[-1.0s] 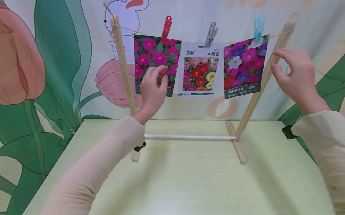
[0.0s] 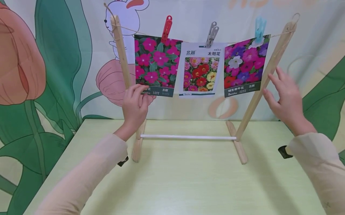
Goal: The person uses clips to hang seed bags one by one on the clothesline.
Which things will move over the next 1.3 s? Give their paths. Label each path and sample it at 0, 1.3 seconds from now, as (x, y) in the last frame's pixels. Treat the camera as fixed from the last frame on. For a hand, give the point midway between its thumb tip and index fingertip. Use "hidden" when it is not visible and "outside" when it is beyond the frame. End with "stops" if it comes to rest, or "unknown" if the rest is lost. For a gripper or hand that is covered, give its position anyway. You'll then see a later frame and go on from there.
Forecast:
left hand: (146, 92) (125, 111)
right hand: (251, 85) (246, 110)

